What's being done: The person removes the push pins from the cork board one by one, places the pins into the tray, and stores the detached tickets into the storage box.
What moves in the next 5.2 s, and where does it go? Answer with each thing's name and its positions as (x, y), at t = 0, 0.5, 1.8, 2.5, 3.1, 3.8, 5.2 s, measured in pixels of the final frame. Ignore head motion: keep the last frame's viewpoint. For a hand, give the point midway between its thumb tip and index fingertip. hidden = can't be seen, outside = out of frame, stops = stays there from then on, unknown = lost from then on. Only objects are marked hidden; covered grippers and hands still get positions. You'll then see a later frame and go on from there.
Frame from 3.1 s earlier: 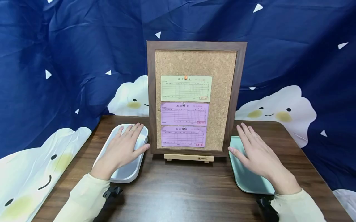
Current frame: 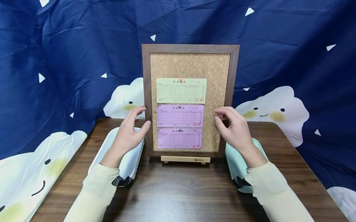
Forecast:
left hand: (151, 115) (154, 111) (156, 98) (159, 94) (160, 91) (162, 90) (164, 91)
right hand: (220, 115) (217, 111) (205, 96) (199, 92) (197, 87) (193, 84) (187, 81)

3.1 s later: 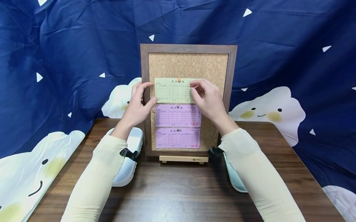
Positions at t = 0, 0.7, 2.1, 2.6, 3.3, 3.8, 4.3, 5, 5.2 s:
right hand: (196, 87) (191, 84) (185, 81) stops

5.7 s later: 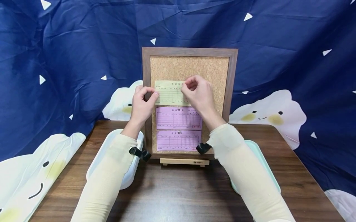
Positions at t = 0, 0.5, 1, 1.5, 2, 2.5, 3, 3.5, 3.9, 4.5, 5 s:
pale green paper ticket: (180, 93) (177, 93) (171, 93) (165, 91) (162, 90) (161, 92) (158, 91) (155, 89) (153, 89) (150, 89) (148, 91)
left hand: (162, 93) (159, 93) (153, 93) (148, 92) (145, 91) (143, 89) (139, 89) (137, 88) (135, 89) (132, 90) (130, 91)
right hand: (190, 85) (191, 86) (192, 86) (195, 87) (198, 87) (201, 87) (202, 87) (207, 88) (211, 88) (216, 90) (221, 91)

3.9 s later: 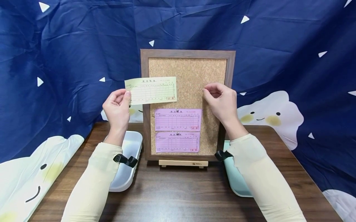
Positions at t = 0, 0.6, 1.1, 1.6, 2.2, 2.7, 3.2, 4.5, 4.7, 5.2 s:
pale green paper ticket: (151, 90) (149, 90) (146, 93) (144, 94) (142, 95) (138, 96) (134, 97) (126, 102) (125, 104) (123, 107)
orange push pin: hidden hidden (213, 92) (218, 95) (223, 99) (227, 101) (230, 104) (236, 110) (237, 112) (239, 114)
left hand: (133, 90) (131, 91) (128, 93) (126, 94) (124, 95) (121, 97) (116, 98) (108, 104) (108, 104) (106, 107)
right hand: (209, 89) (215, 91) (219, 92) (224, 95) (229, 98) (232, 101) (235, 103) (241, 110) (243, 111) (244, 114)

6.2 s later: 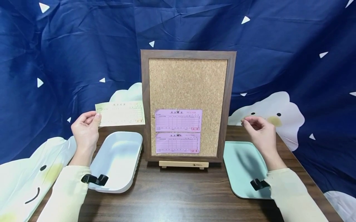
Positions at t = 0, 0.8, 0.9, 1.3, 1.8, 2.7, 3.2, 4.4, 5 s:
pale green paper ticket: (120, 113) (119, 119) (118, 119) (117, 122) (116, 128) (116, 135) (116, 139) (117, 145) (118, 146)
orange push pin: (243, 121) (243, 125) (244, 126) (243, 128) (243, 133) (244, 140) (245, 144) (243, 153) (242, 154)
left hand: (104, 113) (103, 117) (102, 118) (102, 122) (99, 126) (100, 132) (100, 135) (103, 140) (104, 141)
right hand: (248, 120) (249, 125) (248, 126) (248, 128) (248, 133) (249, 140) (249, 144) (247, 153) (248, 153)

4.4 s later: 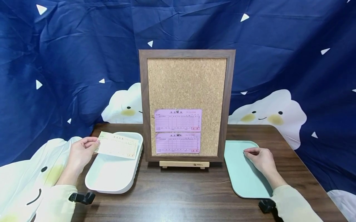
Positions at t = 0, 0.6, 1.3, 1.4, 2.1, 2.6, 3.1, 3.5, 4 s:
pale green paper ticket: (117, 146) (118, 147) (117, 148) (118, 148) (121, 153) stops
left hand: (104, 140) (105, 142) (106, 142) (106, 142) (109, 140) (107, 134) (113, 132) (117, 132) (125, 129)
right hand: (249, 152) (249, 152) (249, 152) (249, 152) (249, 152) (252, 144) (249, 139) (245, 135) (241, 133)

